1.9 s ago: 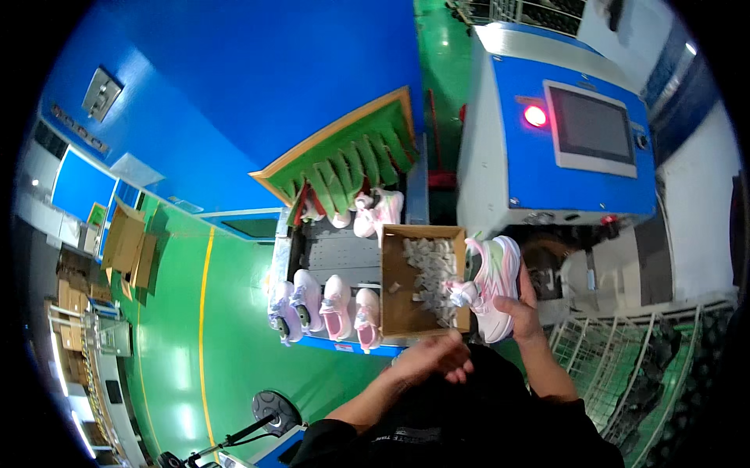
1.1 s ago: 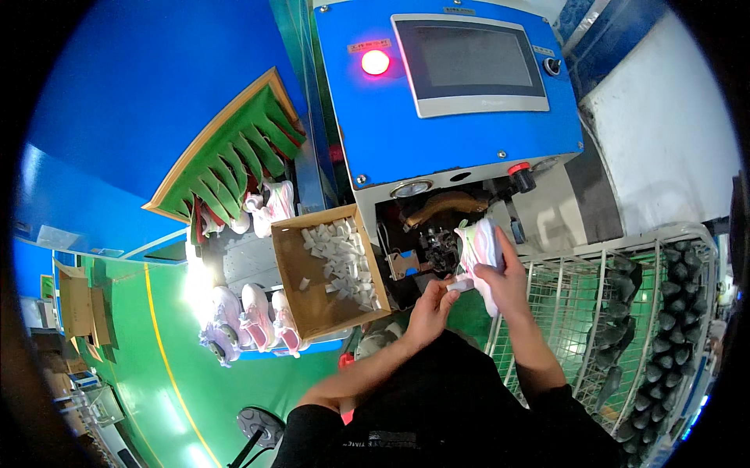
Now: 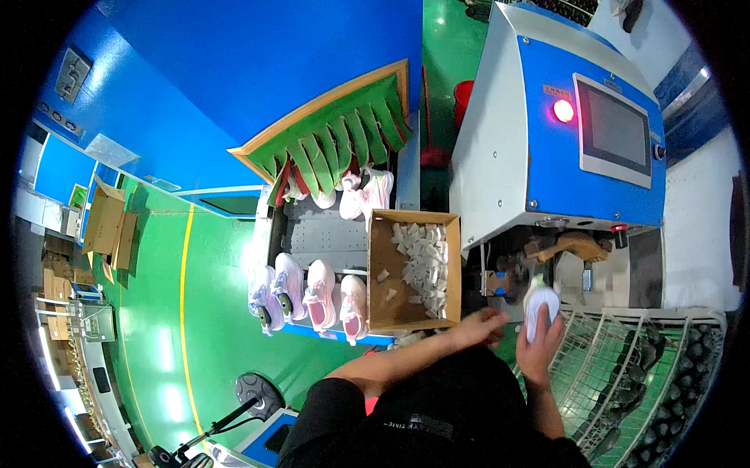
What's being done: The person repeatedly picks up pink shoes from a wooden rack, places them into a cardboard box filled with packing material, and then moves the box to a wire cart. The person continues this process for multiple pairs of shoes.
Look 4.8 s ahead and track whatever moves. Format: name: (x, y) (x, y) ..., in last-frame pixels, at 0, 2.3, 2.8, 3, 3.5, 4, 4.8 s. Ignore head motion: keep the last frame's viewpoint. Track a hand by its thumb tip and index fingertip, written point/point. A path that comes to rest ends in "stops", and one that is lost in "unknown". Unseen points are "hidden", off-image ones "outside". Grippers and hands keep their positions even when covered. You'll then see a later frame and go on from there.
pink sneaker: (540, 309) (354, 353) (333, 425) outside hidden hidden hidden
pink sneaker: (354, 307) (359, 331) (318, 419) outside hidden hidden hidden
pink sneaker: (294, 190) (294, 190) hidden hidden hidden (297, 189) (332, 238)
left hand: (504, 313)/(504, 321) (360, 356)/(355, 352) (340, 430)/(341, 431) outside (314, 334)/(309, 327) (298, 198)/(298, 200) (336, 274)/(345, 281)
right hand: (525, 331)/(546, 307) (690, 332)/(693, 314) (557, 323)/(556, 299) (535, 311)/(527, 293) (583, 203)/(591, 175) (579, 225)/(585, 194) (477, 262)/(491, 236)

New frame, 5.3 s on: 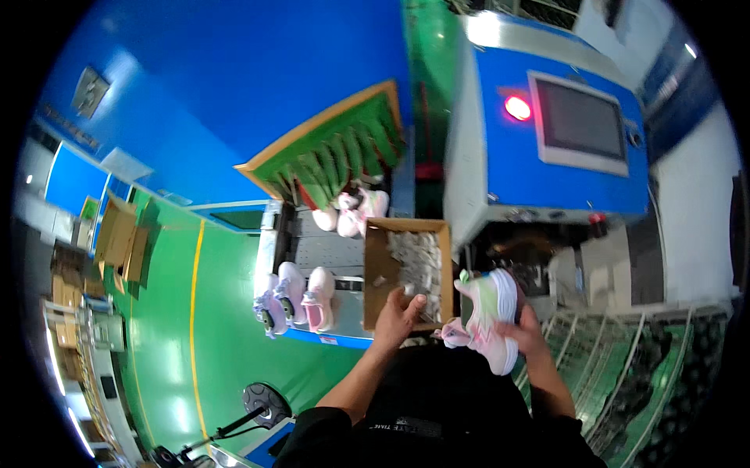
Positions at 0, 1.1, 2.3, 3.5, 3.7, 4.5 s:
pink sneaker: (319, 298) (319, 298) (319, 298) hidden hidden (338, 359)
pink sneaker: (489, 318) (539, 284) (504, 370) (477, 358) (405, 357) (309, 365)
left hand: (419, 298)/(403, 292) (472, 328)/(466, 321) (498, 341)/(502, 358) (460, 366)/(458, 350) (371, 360)/(371, 342) (340, 386)/(335, 385)
right hand: (494, 328)/(505, 278) (532, 294)/(547, 254) (495, 388)/(510, 358) (607, 423)/(609, 429) (604, 426)/(608, 429) (518, 297)/(519, 288)

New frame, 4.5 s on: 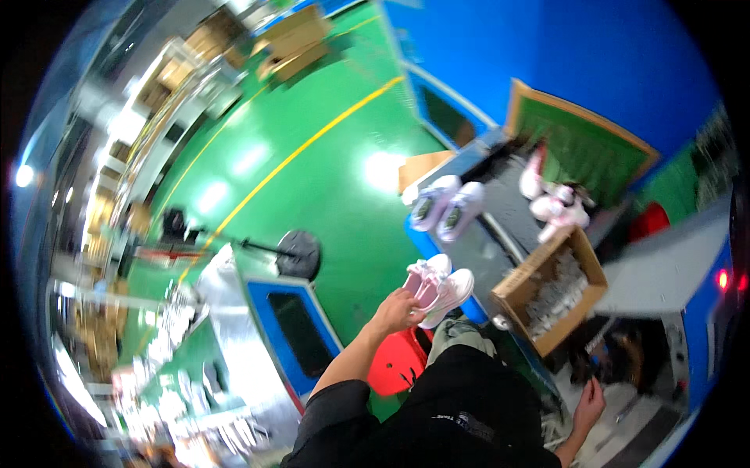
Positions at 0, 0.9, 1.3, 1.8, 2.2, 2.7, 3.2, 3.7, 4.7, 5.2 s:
pink sneaker: (567, 220) (567, 220) (560, 228) (556, 214) (584, 347) (571, 414) (601, 411) (609, 377) (533, 416) (535, 396)
dark green shoe last: hidden hidden hidden (549, 204) hidden hidden hidden hidden (595, 388) (564, 423)
left hand: (420, 316)/(415, 311) (463, 272)/(459, 265) (556, 227)/(545, 220) (535, 223)/(529, 210) (577, 308)/(573, 312) (577, 381)/(571, 386) (572, 407)/(575, 404) (569, 372)/(567, 371) (555, 394)/(543, 402) (538, 395)/(540, 383)
right hand: (590, 384)/(593, 379) (675, 323)/(690, 310) (664, 338)/(685, 336) (651, 329)/(676, 327) (577, 362)/(613, 322) (573, 422)/(593, 400) (606, 413)/(619, 403) (605, 370)/(629, 367) (578, 410)/(585, 410) (543, 434)/(559, 434)

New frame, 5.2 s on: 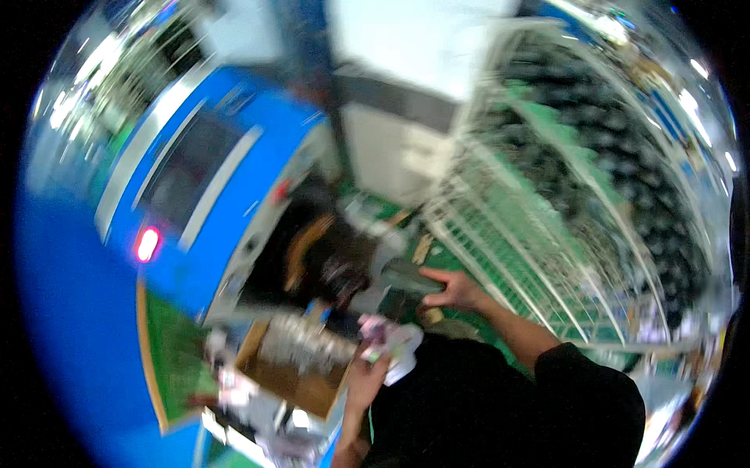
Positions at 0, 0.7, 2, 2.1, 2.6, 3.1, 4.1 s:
pink sneaker: (393, 346) (439, 308) (296, 436) stops
pink sneaker: hidden hidden (231, 390) (230, 385) (234, 402) (358, 335) (344, 256)
dark green shoe last: (410, 278) (581, 225) hidden hidden hidden hidden hidden
left hand: (387, 354)/(379, 344) (443, 310)/(432, 305) (229, 387)/(220, 396) (229, 380)/(226, 390) (251, 420)/(237, 422) (329, 351)/(336, 345) (379, 305)/(387, 305)
right hand: (430, 301)/(425, 269) (573, 235)/(582, 233) (247, 284)/(227, 250) (248, 287)/(230, 249) (251, 303)/(228, 279) (358, 341)/(323, 310) (343, 267)/(323, 238)

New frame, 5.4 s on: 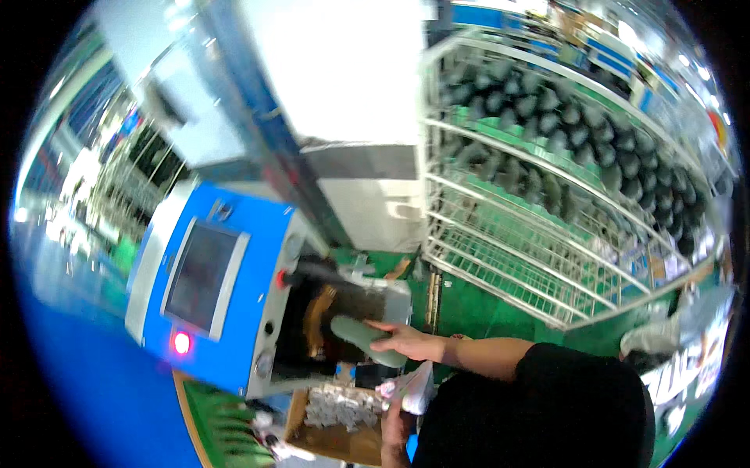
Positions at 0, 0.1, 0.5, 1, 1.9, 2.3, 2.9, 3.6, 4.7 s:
pink sneaker: hidden hidden hidden hidden (385, 455) outside hidden hidden hidden
pink sneaker: (410, 388) (408, 390) (444, 351) (453, 350) outside outside hidden hidden hidden
pink sneaker: (291, 440) (291, 440) (291, 440) (291, 440) (291, 440) (291, 440) (291, 440) (297, 446) (399, 325)
dark green shoe last: (367, 340) (391, 326) (596, 228) (588, 221) hidden hidden hidden hidden hidden
left hand: (403, 401)/(401, 395) (403, 404)/(396, 398) (438, 360)/(430, 356) (444, 363)/(440, 367) (413, 465)/outside outside outside (301, 450)/(298, 457) (398, 357)/(393, 349)
right hand: (375, 349)/(366, 323) (414, 341)/(397, 313) (584, 244)/(597, 230) (581, 221)/(587, 215) (396, 332)/(388, 326) (387, 375)/(377, 376) (327, 386)/(312, 387) (280, 354)/(255, 332) (397, 319)/(376, 303)

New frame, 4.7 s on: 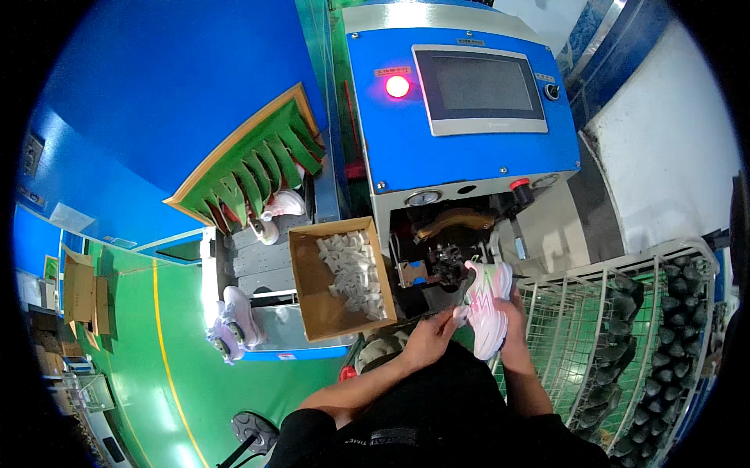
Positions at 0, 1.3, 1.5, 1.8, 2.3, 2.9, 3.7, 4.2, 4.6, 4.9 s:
pink sneaker: (487, 307) (468, 312) (482, 303) (487, 284) (468, 249) (472, 263) (410, 344) (462, 359) (478, 368) (482, 365)
dark green shoe last: hidden (453, 289) (466, 283) hidden hidden hidden (439, 291) (570, 443) (566, 440) hidden
left hand: (453, 317)/(454, 307) (457, 317)/(455, 309) (463, 321)/(463, 311) (466, 319)/(465, 304) (465, 300)/(469, 286) (448, 302)/(453, 305) (389, 314)/(388, 326) (448, 344)/(441, 331) (473, 359)/(463, 345) (466, 359)/(454, 348)
right hand: (496, 304)/(497, 273) (489, 311)/(475, 308) (500, 305)/(486, 291) (492, 286)/(504, 254) (464, 267)/(471, 225) (462, 286)/(479, 260) (434, 321)/(454, 286) (554, 437)/(564, 450) (557, 448)/(560, 448) (572, 452)/(571, 445)

